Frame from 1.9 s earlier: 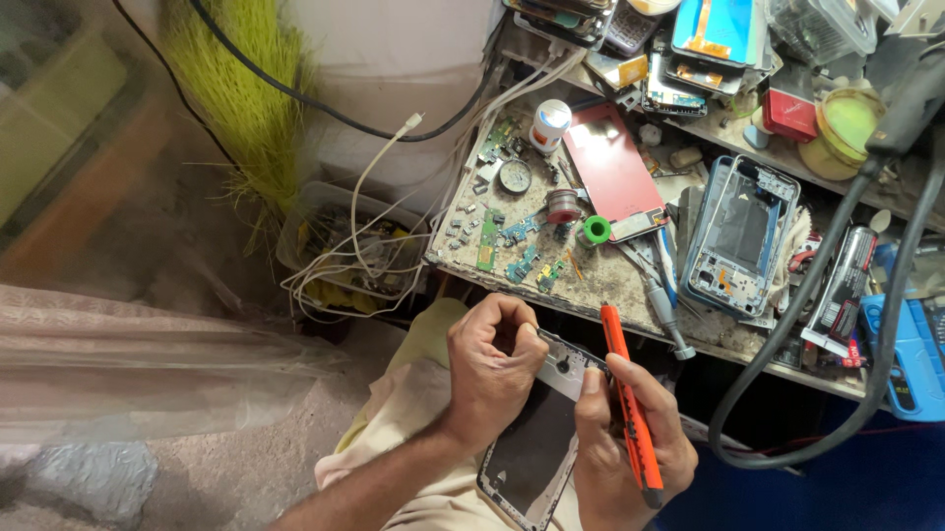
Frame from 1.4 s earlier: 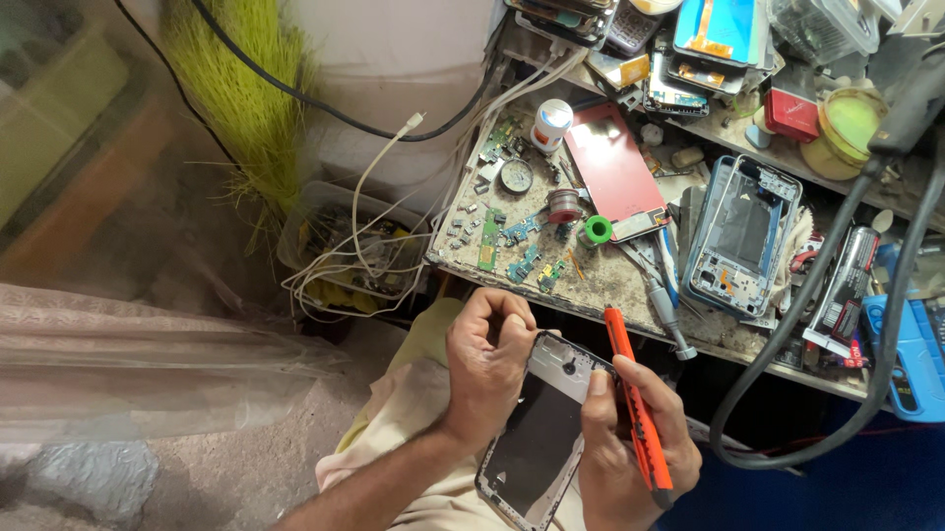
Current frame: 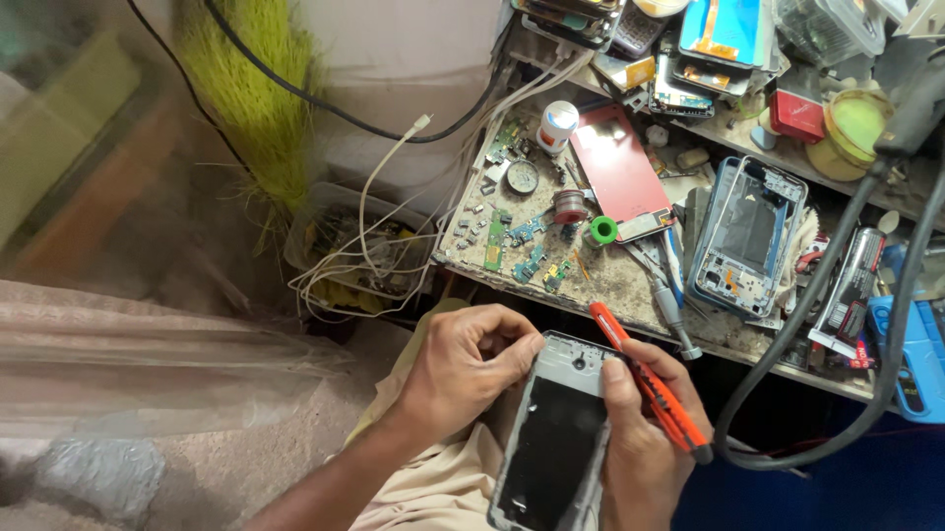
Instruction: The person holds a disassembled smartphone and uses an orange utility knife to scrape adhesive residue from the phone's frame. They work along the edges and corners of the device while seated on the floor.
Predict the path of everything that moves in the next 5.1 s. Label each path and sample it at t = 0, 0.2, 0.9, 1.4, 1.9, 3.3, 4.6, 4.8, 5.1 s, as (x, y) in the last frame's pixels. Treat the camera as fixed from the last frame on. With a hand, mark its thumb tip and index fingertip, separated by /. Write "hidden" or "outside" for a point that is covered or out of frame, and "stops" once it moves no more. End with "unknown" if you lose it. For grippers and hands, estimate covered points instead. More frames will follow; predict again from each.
disassembled smartphone frame: (558, 440) (544, 439) (563, 439) (583, 393) (592, 383) (584, 387) stops
orange utility knife: (651, 383) (633, 389) (649, 374) (724, 381) (666, 378) (621, 389) (605, 396) stops
left hand: (539, 343)/(533, 342) (531, 338)/(517, 338) (480, 316)/(486, 332) (566, 329)/(563, 293) (562, 326)/(560, 293) (556, 334)/(549, 303) (547, 324)/(547, 313) stops
right hand: (610, 365)/(629, 347) (598, 368)/(615, 351) (613, 364)/(627, 346) (717, 364)/(712, 329) (647, 360)/(652, 341) (615, 387)/(616, 357) (602, 393)/(601, 360) stops

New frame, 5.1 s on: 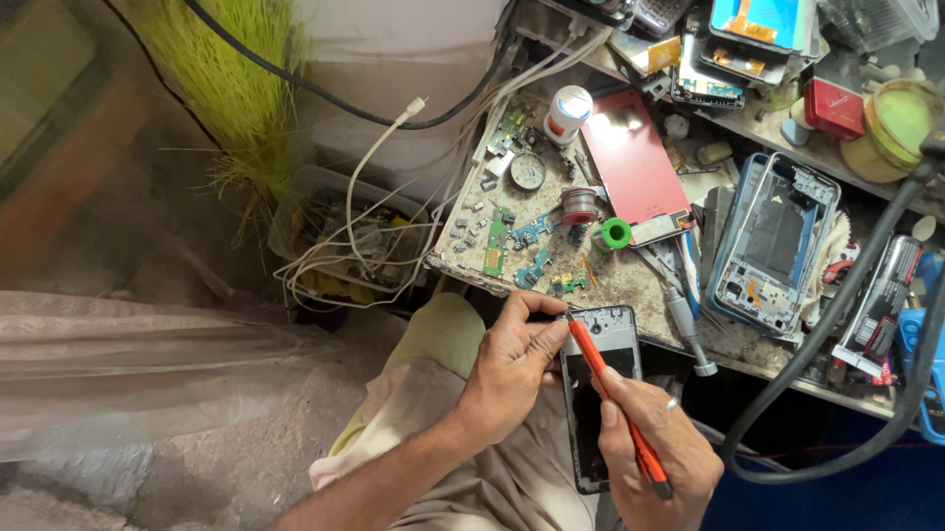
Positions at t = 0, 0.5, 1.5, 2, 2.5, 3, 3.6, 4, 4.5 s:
disassembled smartphone frame: (601, 400) (597, 398) (594, 451) (599, 465) (601, 455) (600, 451) (602, 451) (610, 450) (616, 453)
orange utility knife: (620, 407) (630, 405) (674, 393) (676, 401) (685, 392) (687, 390) (686, 389) (698, 384) (701, 388)
left hand: (559, 325)/(559, 314) (559, 325)/(558, 313) (586, 359)/(583, 345) (593, 374)/(590, 358) (598, 368)/(592, 351) (595, 365)/(590, 353) (597, 362)/(593, 347) (600, 356)/(603, 334) (612, 364)/(599, 348)
right hand: (614, 404)/(616, 370) (629, 401)/(635, 369) (627, 381)/(647, 372) (632, 387)/(649, 376) (637, 380)/(655, 371) (640, 377)/(659, 368) (640, 378)/(659, 370) (654, 371)/(671, 364) (653, 375)/(669, 365)

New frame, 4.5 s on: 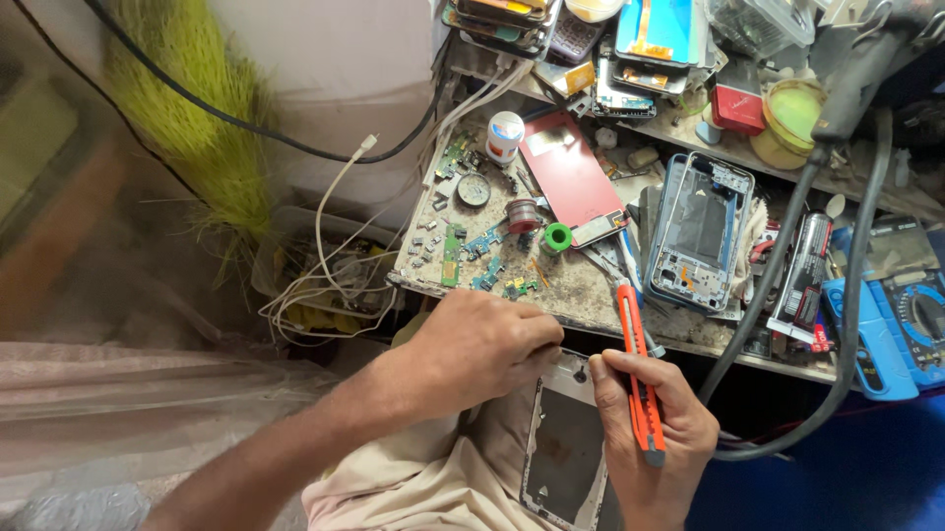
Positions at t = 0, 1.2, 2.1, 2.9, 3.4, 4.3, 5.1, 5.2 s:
left hand: (555, 359)/(544, 345) (552, 357)/(542, 354) (550, 356)/(551, 340) (556, 358)/(553, 340) (560, 353)/(558, 342) (547, 356)/(554, 339) (534, 365)/(540, 344) (536, 367)/(535, 350)

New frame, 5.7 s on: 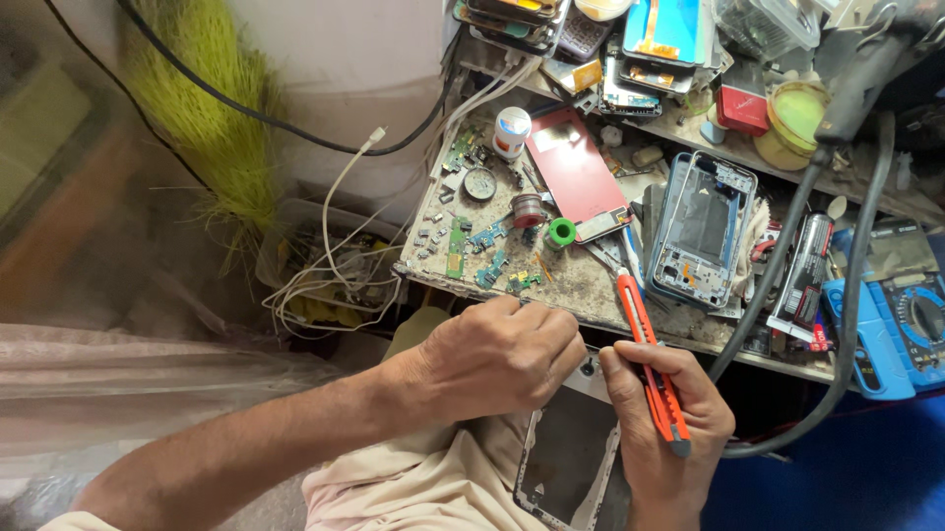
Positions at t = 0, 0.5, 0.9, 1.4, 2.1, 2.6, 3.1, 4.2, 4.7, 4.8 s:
disassembled smartphone frame: (570, 438) (567, 436) (567, 435) (567, 438) (559, 435) (565, 433) (560, 424) (551, 421) stops
orange utility knife: (651, 363) (653, 364) (652, 362) (654, 361) (644, 357) (652, 354) (649, 348) (635, 348) stops
left hand: (551, 352)/(546, 347) (553, 347)/(547, 339) (550, 345)/(542, 331) (539, 343)/(528, 330) (547, 346)/(551, 331) (550, 337)/(550, 323) (540, 319)/(535, 305) (553, 333)/(550, 314) (533, 339)/(540, 318) (536, 341)/(538, 319)
right hand: (609, 361)/(623, 350) (609, 360)/(623, 351) (610, 357)/(624, 348) (614, 355)/(628, 346) (606, 351)/(618, 341) (610, 346)/(621, 337) (608, 340)/(621, 332) (596, 342)/(608, 333) stops

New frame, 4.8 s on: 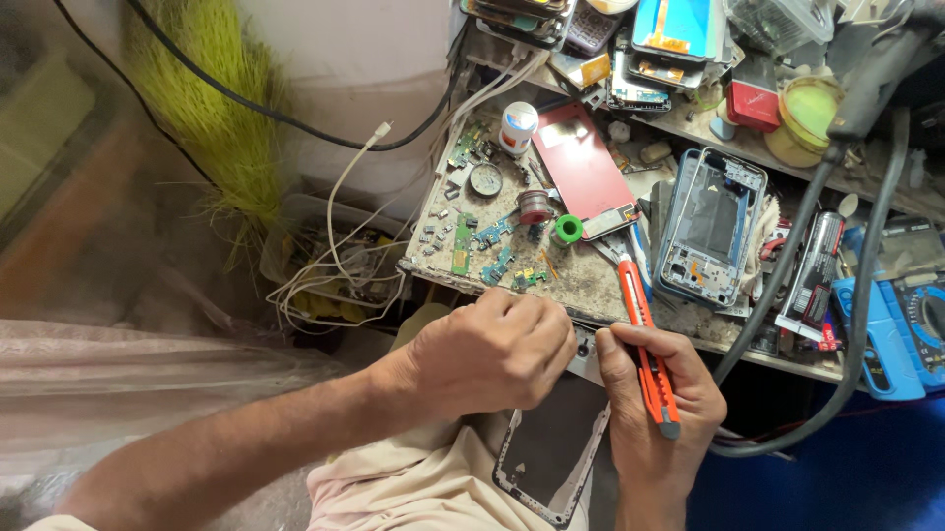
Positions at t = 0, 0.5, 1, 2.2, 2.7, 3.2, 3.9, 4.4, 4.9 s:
disassembled smartphone frame: (555, 422) (550, 428) (569, 439) (548, 424) (549, 425) (548, 426) (548, 430) (545, 434) (558, 436)
orange utility knife: (648, 348) (638, 348) (653, 348) (623, 347) (628, 346) (621, 346) (623, 346) (622, 345) (634, 343)
left hand: (542, 340)/(545, 318) (535, 347)/(514, 334) (511, 328)/(503, 318) (531, 328)/(533, 317) (542, 333)/(535, 319) (537, 331)/(525, 319) (529, 335)/(518, 327) (528, 346)/(521, 333) (516, 322)/(509, 312)
right hand: (605, 341)/(619, 331) (599, 344)/(608, 334) (617, 347)/(627, 335) (581, 343)/(593, 334) (586, 341)/(596, 335) (579, 342)/(588, 334) (582, 344)/(592, 334) (582, 343)/(591, 334) (598, 343)/(606, 332)

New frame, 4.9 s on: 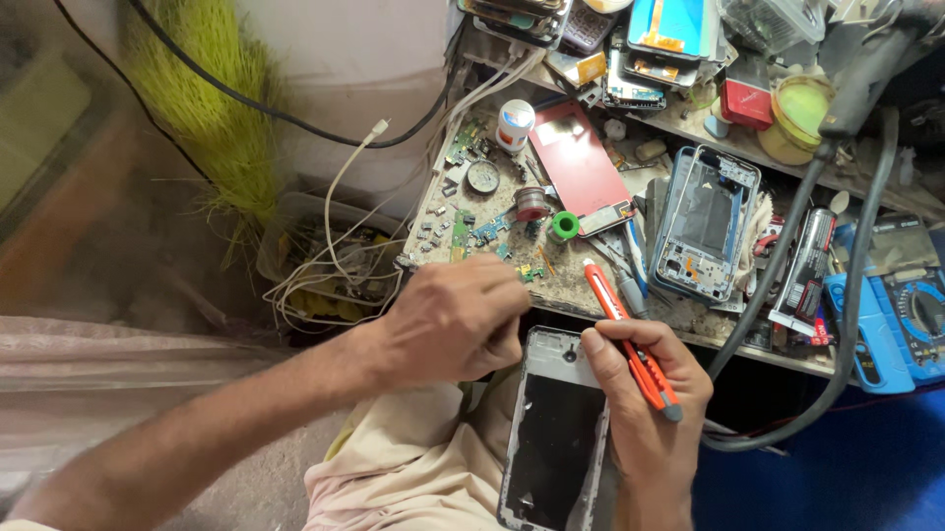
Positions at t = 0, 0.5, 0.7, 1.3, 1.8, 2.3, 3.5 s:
disassembled smartphone frame: (555, 434) (567, 374) (558, 353) (554, 353) (555, 353) (554, 352) (546, 419)
orange utility knife: (631, 341) (658, 289) (624, 343) (564, 352) (560, 354) (559, 352) (611, 338)
left hand: (513, 320)/(506, 309) (536, 322)/(533, 276) (525, 311)/(517, 273) (523, 309)/(518, 276) (522, 309)/(520, 278) (522, 308)/(522, 278) (529, 361)/(540, 322)
right hand: (594, 341)/(603, 330) (612, 306)/(641, 274) (623, 340)/(620, 303) (555, 349)/(562, 318) (550, 350)/(555, 319) (550, 350)/(554, 318) (575, 339)/(582, 330)

